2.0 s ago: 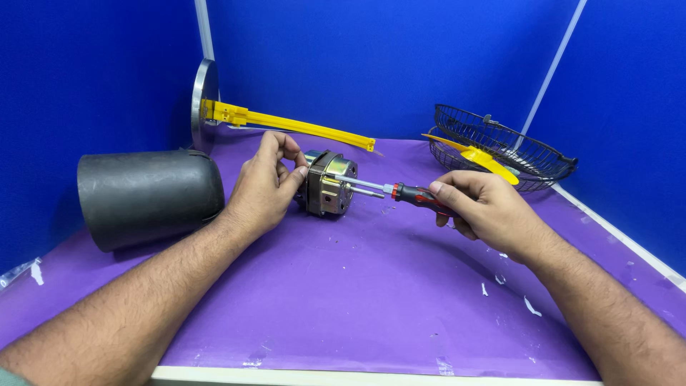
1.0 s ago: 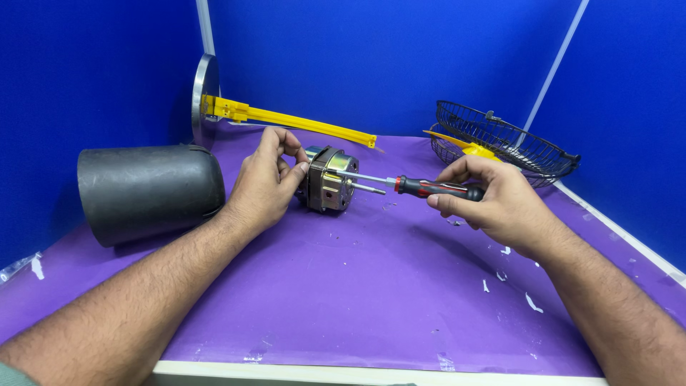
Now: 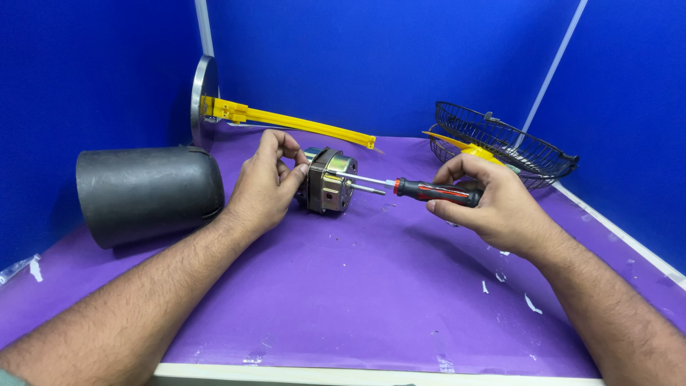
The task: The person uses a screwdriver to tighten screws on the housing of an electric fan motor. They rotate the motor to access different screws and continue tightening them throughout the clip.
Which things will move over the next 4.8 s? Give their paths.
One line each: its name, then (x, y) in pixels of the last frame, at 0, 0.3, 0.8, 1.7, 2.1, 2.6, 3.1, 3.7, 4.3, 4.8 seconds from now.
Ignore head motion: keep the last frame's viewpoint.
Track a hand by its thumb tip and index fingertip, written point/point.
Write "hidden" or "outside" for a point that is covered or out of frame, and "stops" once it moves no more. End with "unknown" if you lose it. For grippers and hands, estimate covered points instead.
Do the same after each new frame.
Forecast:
right hand: (433, 209)/(439, 189) (427, 204)/(429, 188) (425, 193)/(422, 202) (428, 200)/(431, 199) (426, 209)/(434, 188) (426, 199)/(424, 204) (430, 187)/(429, 198) (425, 201)/(430, 188) (431, 208)/(436, 190) (434, 188)/(429, 205)

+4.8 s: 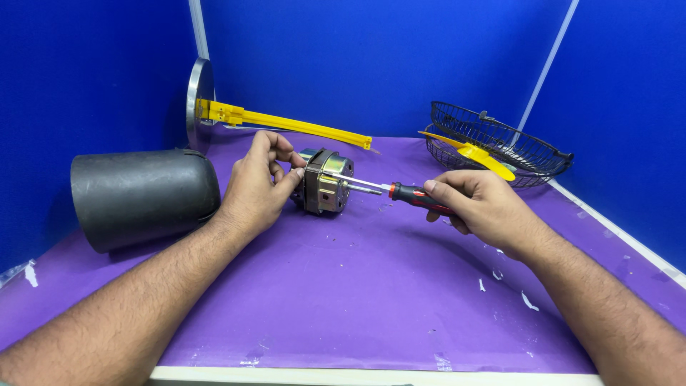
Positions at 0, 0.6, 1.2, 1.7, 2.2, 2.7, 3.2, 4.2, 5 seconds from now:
right hand: (429, 187)/(425, 204) (426, 201)/(429, 184) (425, 195)/(425, 200) (421, 207)/(427, 186) (423, 192)/(421, 213) (434, 210)/(438, 187) (428, 194)/(428, 193) (425, 198)/(425, 187) (433, 211)/(438, 189)

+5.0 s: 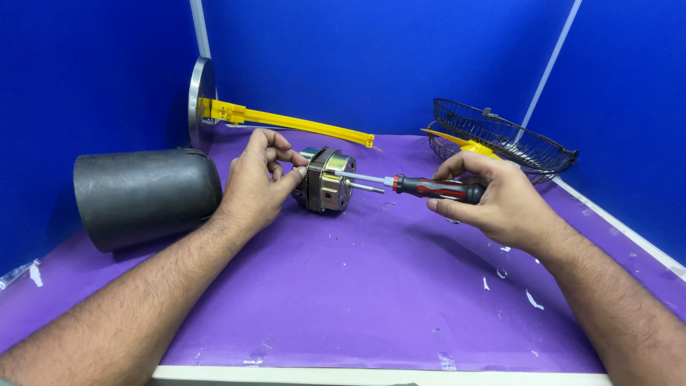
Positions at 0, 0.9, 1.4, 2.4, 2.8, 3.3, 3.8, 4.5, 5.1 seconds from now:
red and black screwdriver: (405, 184) (404, 192) (415, 190) (392, 235) stops
small metal screw with nut: hidden hidden hidden hidden (504, 226) (502, 225) (489, 195) (455, 205) (451, 205)
left hand: (299, 171)/(285, 151) (304, 165)/(293, 153) (319, 166)/(293, 150) (313, 170)/(279, 142) (313, 168)/(280, 141) (313, 170)/(281, 144) (312, 170)/(282, 142) (315, 166)/(305, 146) (339, 184)/(303, 149)
right hand: (435, 208)/(440, 186) (436, 195)/(431, 206) (449, 200)/(446, 195) (434, 204)/(439, 201) (515, 232)/(513, 223) (509, 231)/(506, 226) (499, 198)/(497, 198) (452, 204)/(459, 211) (449, 206)/(456, 210)

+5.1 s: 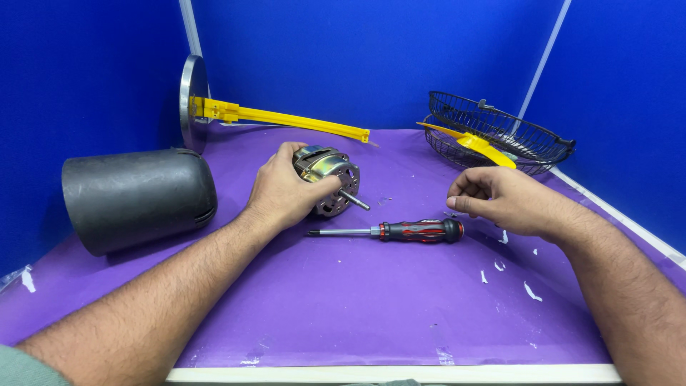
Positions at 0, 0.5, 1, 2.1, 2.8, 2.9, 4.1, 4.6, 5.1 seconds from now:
small metal screw with nut: (448, 202) (450, 201) (448, 202) (447, 201) (444, 195) (437, 195) (354, 184) (359, 184) (361, 191)
left hand: (336, 182)/(299, 147) (331, 179)/(292, 148) (317, 173)/(284, 157) (333, 180)/(287, 156) (335, 195)/(300, 157) (338, 200)/(297, 159) (355, 192)/(350, 182) (361, 204)/(352, 196) (355, 204)/(358, 186)
right hand: (446, 202)/(454, 206) (449, 201)/(456, 205) (446, 202)/(454, 206) (445, 202)/(452, 206) (444, 200)/(443, 198) (440, 200)/(435, 197) (364, 188)/(359, 182) (367, 184)/(356, 175) (364, 195)/(366, 184)

